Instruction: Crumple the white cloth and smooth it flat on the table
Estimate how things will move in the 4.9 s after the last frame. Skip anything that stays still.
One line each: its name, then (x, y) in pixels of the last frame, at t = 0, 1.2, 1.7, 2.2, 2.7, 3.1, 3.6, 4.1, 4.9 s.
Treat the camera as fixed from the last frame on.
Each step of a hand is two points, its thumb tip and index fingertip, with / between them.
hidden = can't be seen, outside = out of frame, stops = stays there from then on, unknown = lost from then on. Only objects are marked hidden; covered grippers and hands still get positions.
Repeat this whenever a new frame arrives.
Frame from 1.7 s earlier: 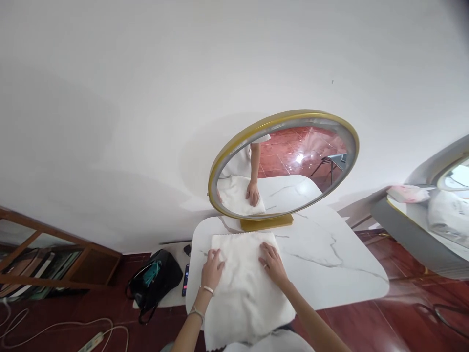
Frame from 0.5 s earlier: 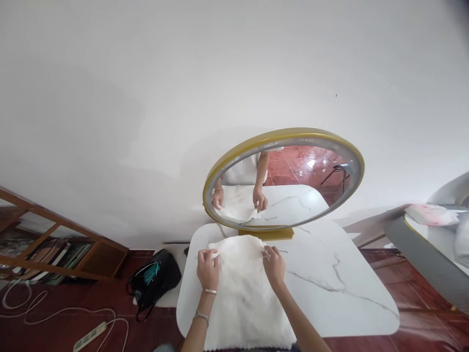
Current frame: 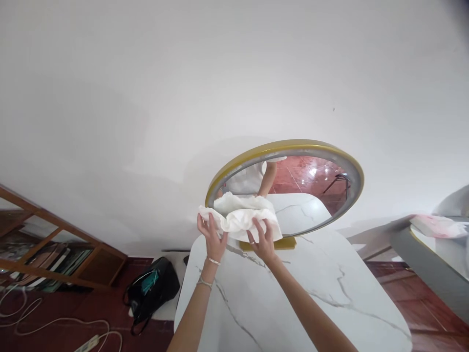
white cloth with scalloped edges: (240, 222) (235, 188) (241, 202) (253, 185) (310, 175) (329, 193) (302, 229) (308, 220) (290, 227)
left hand: (223, 226)/(210, 213) (221, 180)/(206, 166) (224, 205)/(218, 195) (243, 178)/(230, 160) (321, 166)/(331, 145) (342, 189)/(360, 176) (301, 232)/(316, 229) (292, 227)/(305, 223) (279, 235)/(280, 227)
right hand: (251, 233)/(252, 221) (241, 190)/(224, 180) (244, 210)/(224, 206) (259, 186)/(250, 172) (313, 186)/(329, 170) (330, 197)/(353, 182) (316, 234)/(313, 230) (323, 228)/(320, 221) (295, 232)/(293, 229)

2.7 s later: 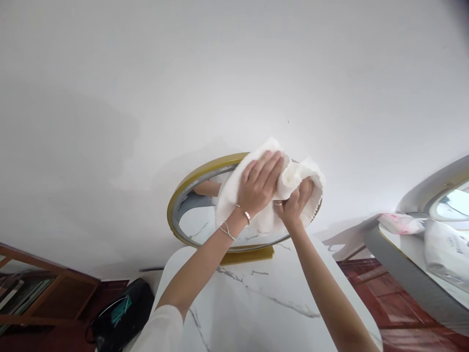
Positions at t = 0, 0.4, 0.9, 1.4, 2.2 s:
white cloth with scalloped edges: (270, 188) (293, 203) (276, 239) (280, 229) (266, 238)
left hand: (276, 180)/(283, 159) (302, 199)/(317, 186) (273, 243)/(288, 239) (265, 239)/(278, 233) (255, 247)/(256, 238)
right hand: (276, 198)/(289, 181) (296, 207)/(314, 191) (291, 243)/(288, 239) (295, 237)/(291, 230) (270, 242)/(269, 239)

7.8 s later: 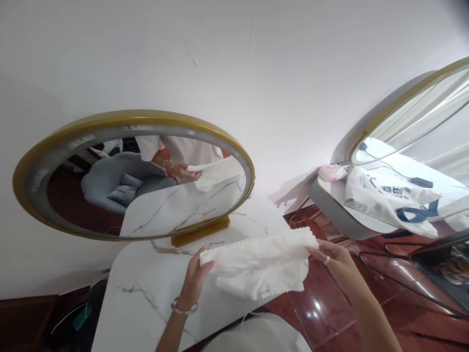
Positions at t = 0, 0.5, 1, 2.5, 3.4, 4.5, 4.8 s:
white cloth with scalloped edges: (259, 265) (283, 266) (268, 253) (260, 240) (260, 236) (271, 265) (268, 254)
left hand: (211, 258)/(208, 250) (212, 266)/(210, 255) (238, 234)/(241, 223) (251, 219)/(244, 208) (247, 210)/(243, 204) (269, 284)/(266, 262) (258, 254)/(255, 239)
right hand: (308, 249)/(304, 247) (351, 252)/(357, 247) (282, 208)/(285, 202) (256, 214)/(257, 202) (253, 210)/(253, 199) (276, 258)/(277, 241) (271, 243)/(271, 228)

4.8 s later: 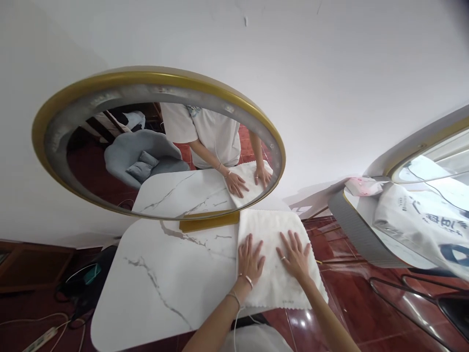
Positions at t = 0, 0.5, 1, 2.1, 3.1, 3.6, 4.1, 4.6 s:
white cloth with scalloped edges: (276, 259) (269, 264) (220, 277) (208, 283) (156, 261) (158, 249) (147, 291) (149, 297)
left hand: (264, 257)/(264, 240) (254, 253)/(250, 235) (205, 267)/(201, 250) (201, 298)/(197, 275) (147, 250)/(143, 240) (150, 236)/(146, 224) (140, 278)/(136, 262) (139, 286)/(135, 268)
right hand: (280, 248)/(283, 233) (269, 254)/(273, 237) (222, 266)/(226, 247) (218, 261)/(221, 245) (161, 250)/(163, 234) (161, 232)/(168, 217) (155, 272)/(157, 253) (155, 281)/(157, 261)

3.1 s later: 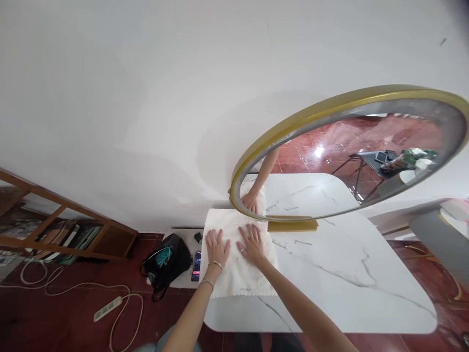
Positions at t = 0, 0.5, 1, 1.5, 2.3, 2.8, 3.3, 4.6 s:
white cloth with scalloped edges: (236, 252) (234, 241) (235, 279) (239, 285) (234, 248) (243, 290) (281, 284) (301, 274)
left hand: (227, 240)/(221, 231) (227, 227)/(221, 216) (226, 265)/(221, 249) (227, 272)/(223, 255) (228, 245)/(223, 231) (234, 301)/(231, 280) (268, 291)/(267, 271) (265, 257)/(261, 252)
right hand: (239, 243)/(240, 228) (235, 226)/(239, 212) (238, 263)/(239, 244) (240, 271)/(241, 252) (237, 233)/(239, 221) (248, 279)/(248, 260) (284, 271)/(284, 255) (325, 255)/(320, 251)

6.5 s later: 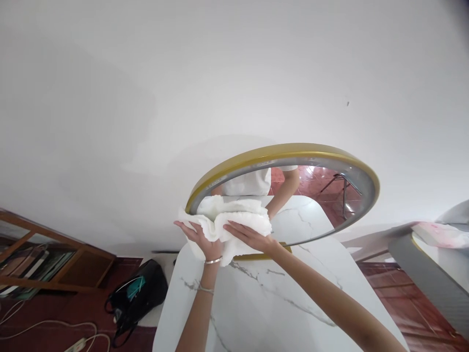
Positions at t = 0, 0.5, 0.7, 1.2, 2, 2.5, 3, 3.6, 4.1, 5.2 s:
white cloth with scalloped edges: (227, 231) (221, 214) (223, 218) (227, 214) (250, 201) (290, 189) (314, 193) (292, 242) (291, 246) (295, 224)
right hand: (241, 233)/(227, 229) (236, 208)/(212, 200) (231, 220)/(212, 212) (236, 211)/(221, 199) (255, 195)/(254, 175) (310, 189)/(323, 166) (339, 204)/(356, 187) (304, 247)/(303, 245) (308, 250)/(303, 248) (294, 231)/(299, 228)

